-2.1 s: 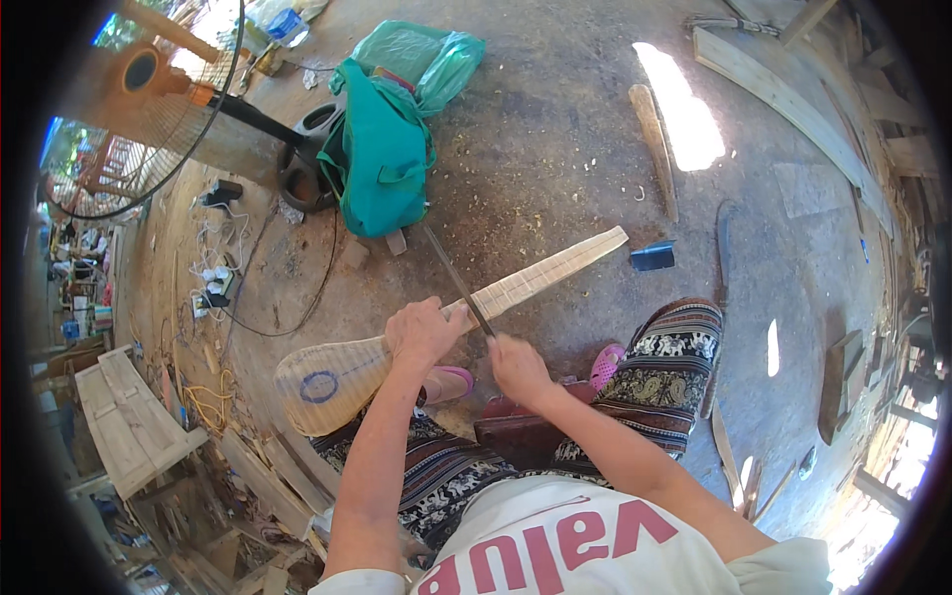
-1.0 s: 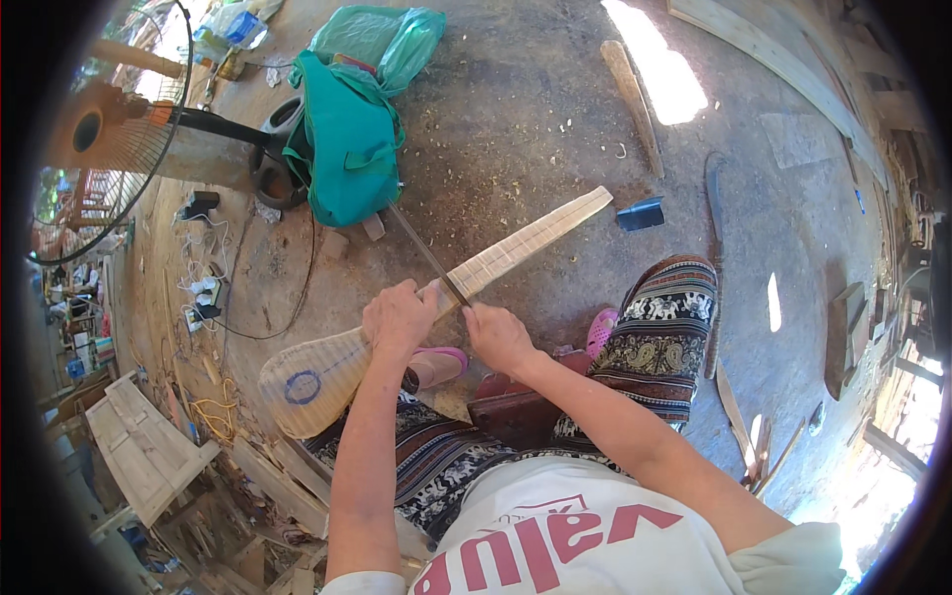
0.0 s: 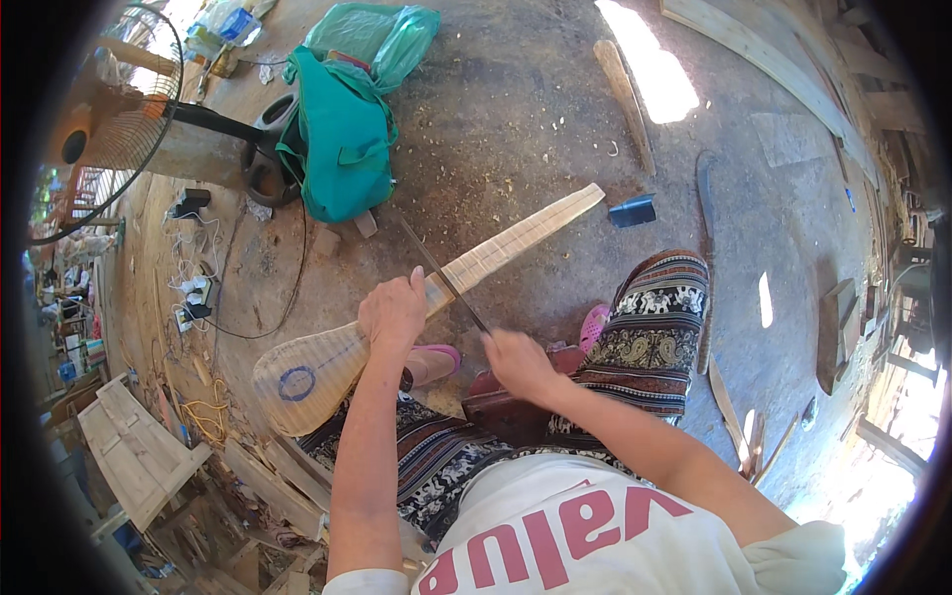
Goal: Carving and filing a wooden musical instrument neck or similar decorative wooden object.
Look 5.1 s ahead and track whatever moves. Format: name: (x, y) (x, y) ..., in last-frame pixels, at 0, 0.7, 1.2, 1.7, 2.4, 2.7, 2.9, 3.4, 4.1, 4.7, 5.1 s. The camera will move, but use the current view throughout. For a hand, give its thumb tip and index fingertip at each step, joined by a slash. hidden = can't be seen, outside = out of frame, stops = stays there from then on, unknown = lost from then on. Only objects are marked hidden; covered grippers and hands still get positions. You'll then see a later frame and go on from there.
thin metal hacksaw blade: (443, 274) (455, 293) (441, 262) (428, 244) (427, 251) (443, 274) (431, 259) (456, 295) (434, 269) (448, 276) (445, 271)
right hand: (484, 331)/(493, 341) (491, 342)/(499, 354) (480, 322)/(489, 335) (467, 307)/(475, 321) (470, 311)/(479, 326) (479, 325)/(486, 339) (474, 321)/(480, 334) (493, 340)/(499, 352) (479, 327)/(488, 341) stops

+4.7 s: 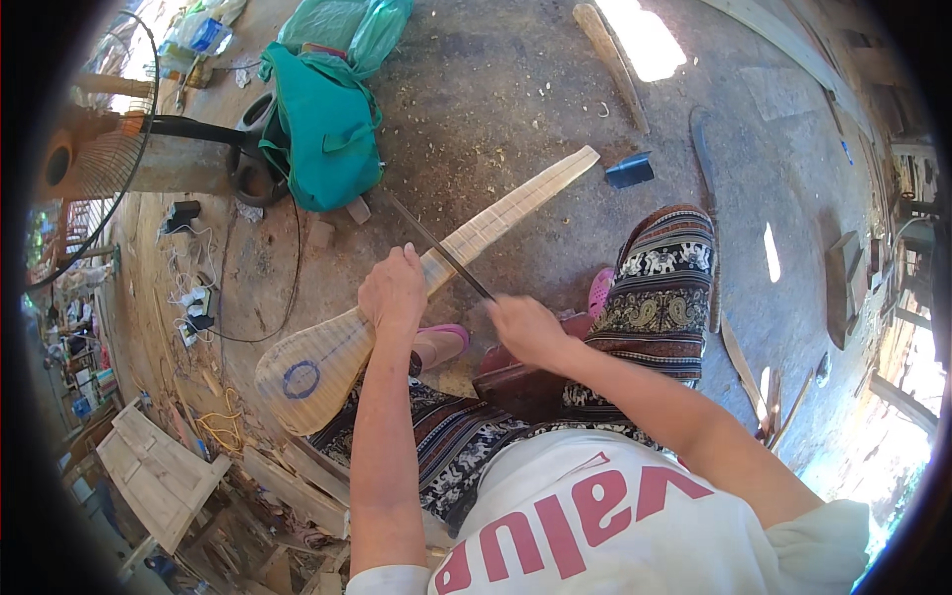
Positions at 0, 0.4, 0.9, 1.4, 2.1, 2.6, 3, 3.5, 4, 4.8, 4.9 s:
wooden lute-shaped instrument blank: (433, 269) (432, 269) (427, 268) (445, 256) (430, 269) (424, 272) (422, 273) (411, 302) stops
thin metal hacksaw blade: (443, 253) (439, 248) (571, 249) (559, 206) (448, 245) (413, 269) (417, 273) (461, 222) (459, 220) (489, 246) (493, 250)
left hand: (412, 246)/(403, 265) (411, 245)/(403, 265) (409, 247)/(397, 256) (438, 259)/(419, 244) (426, 278)/(395, 279) (417, 283)/(386, 288) (417, 282)/(388, 290) (363, 272)/(349, 270) (473, 500)/(446, 485) unknown
right hand: (488, 300)/(498, 313) (485, 300)/(495, 312) (609, 327)/(614, 344) (583, 273)/(582, 296) (506, 304)/(510, 306) (480, 328)/(486, 325) (481, 326)/(487, 323) (510, 280)/(517, 288) (508, 277)/(517, 287) (524, 286)/(527, 290) (520, 290)/(522, 294)

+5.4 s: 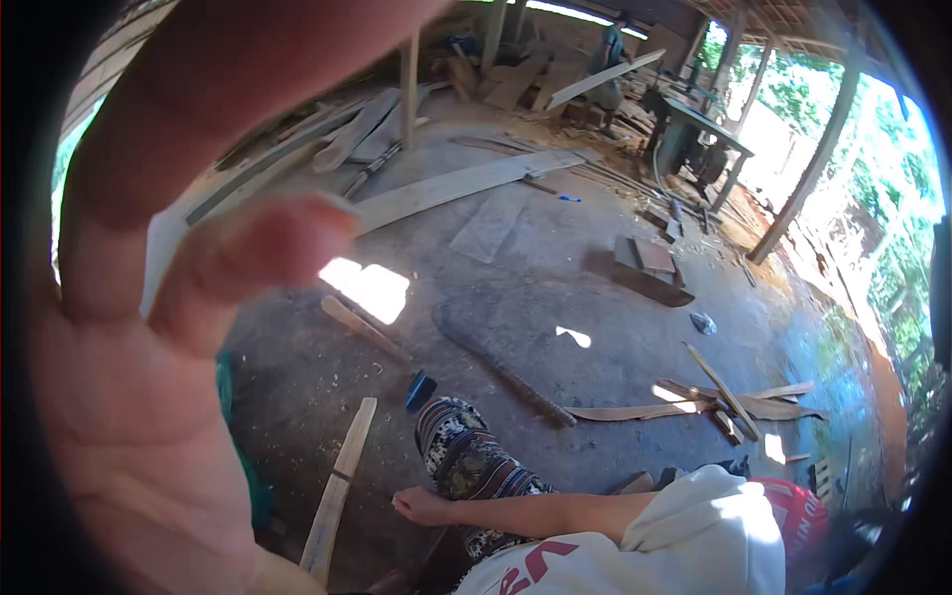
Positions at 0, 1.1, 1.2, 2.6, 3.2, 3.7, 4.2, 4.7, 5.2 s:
thin metal hacksaw blade: (351, 480) (447, 334) (442, 337) (355, 440) (341, 463) (332, 463) (337, 476) (333, 465) (334, 464)
left hand: outside/(356, 518) (579, 489)/(579, 480) (581, 486)/(581, 477) (437, 515)/(430, 507) (310, 514)/(297, 506) (240, 505)/(212, 494) (259, 502)/(228, 485) outside outside
right hand: (393, 502)/(399, 503) (480, 391)/(482, 408) (479, 393)/(481, 410) (402, 465)/(415, 473) (380, 484)/(390, 499) (372, 490)/(381, 498) (381, 500)/(389, 506) (372, 480)/(385, 493) (372, 480)/(384, 493)

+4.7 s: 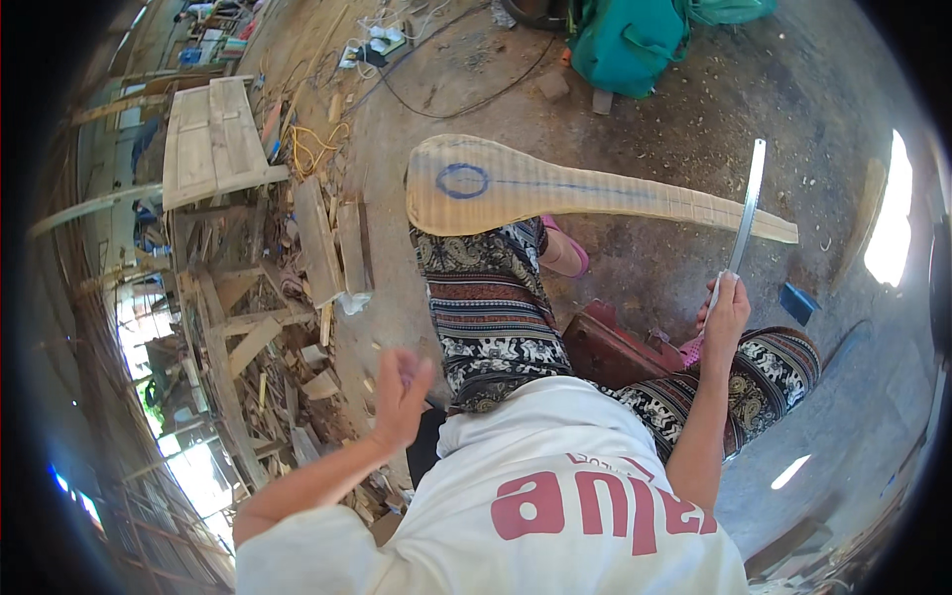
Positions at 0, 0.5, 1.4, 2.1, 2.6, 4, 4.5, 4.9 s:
thin metal hacksaw blade: (747, 213) (748, 214) (712, 200) (746, 209) (744, 226) hidden hidden hidden
left hand: (431, 368)/(422, 366) (453, 401)/(439, 384) (677, 140)/(669, 134) unknown
right hand: (732, 272)/(712, 286) (730, 270)/(712, 282) (695, 272)/(689, 283) (718, 276)/(702, 287) (719, 281)/(703, 292) unknown

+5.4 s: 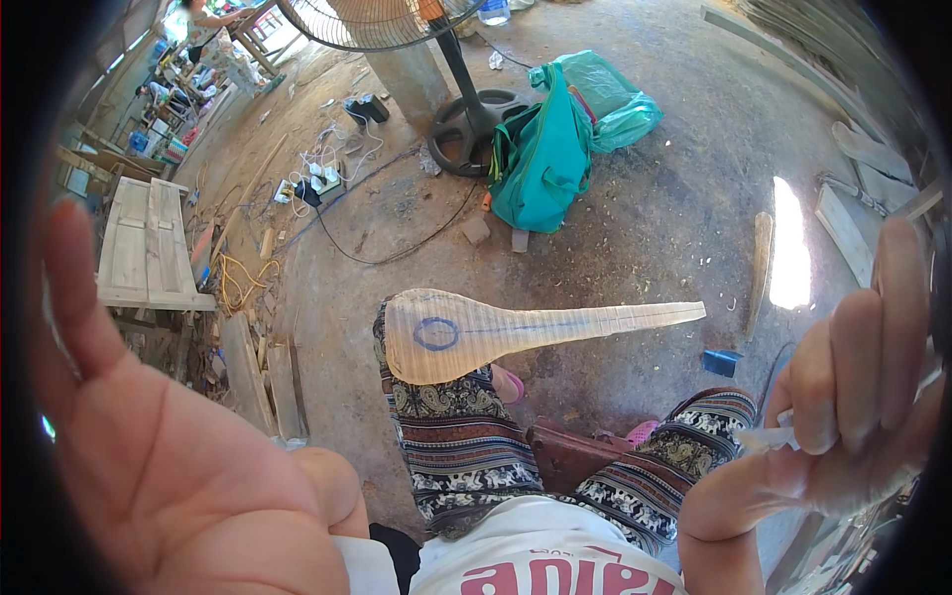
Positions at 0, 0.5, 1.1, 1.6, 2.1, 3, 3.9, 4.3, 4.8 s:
wooden lute-shaped instrument blank: (537, 327) (537, 327) (537, 327) (537, 327) (537, 327) (537, 327) (537, 327) (546, 323) (556, 323)
thin metal hacksaw blade: (919, 208) (714, 276) (625, 293) (613, 300) (698, 306) (686, 329) (679, 314) (676, 308) (643, 312)
right hand: (909, 342)/(872, 269) (702, 351)/(691, 360) (627, 381)/(621, 395) (622, 385)/(612, 400) (662, 372)/(649, 374) (683, 357)/(673, 358) (675, 344)/(666, 351) (660, 366)/(655, 375) (627, 372)/(619, 382)

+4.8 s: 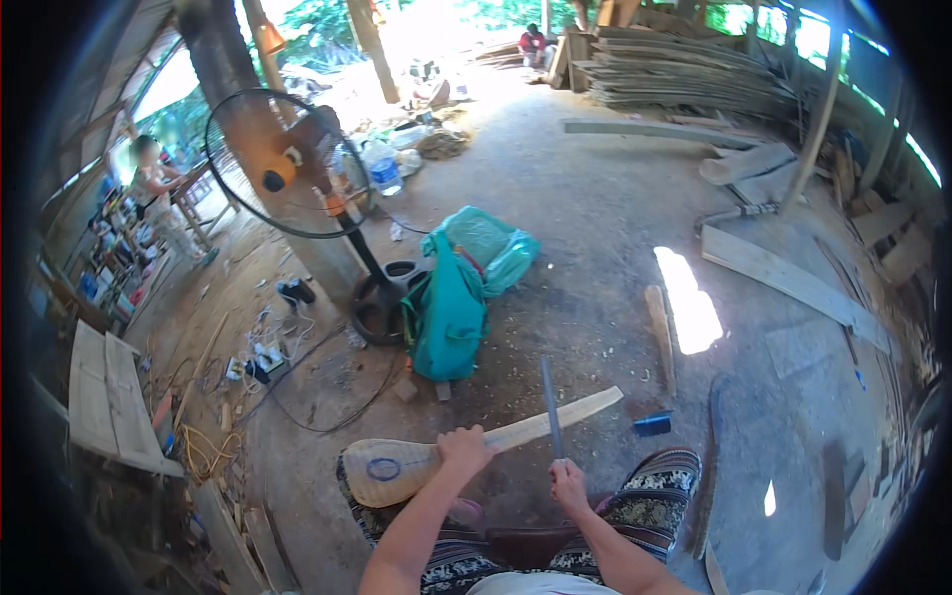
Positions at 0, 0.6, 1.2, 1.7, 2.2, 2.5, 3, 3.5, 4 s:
thin metal hacksaw blade: (552, 412) (538, 411) (516, 414) (492, 433) (485, 435) stops
left hand: (497, 445)/(477, 438) (485, 435)/(470, 435) (493, 432)/(472, 433) (480, 441)/(458, 435) stops
right hand: (557, 462)/(553, 471) (550, 458)/(549, 463) (534, 462)/(535, 467) (518, 483)/(522, 479) (512, 494)/(515, 487) (511, 492)/(516, 489) (504, 494)/(510, 492) stops

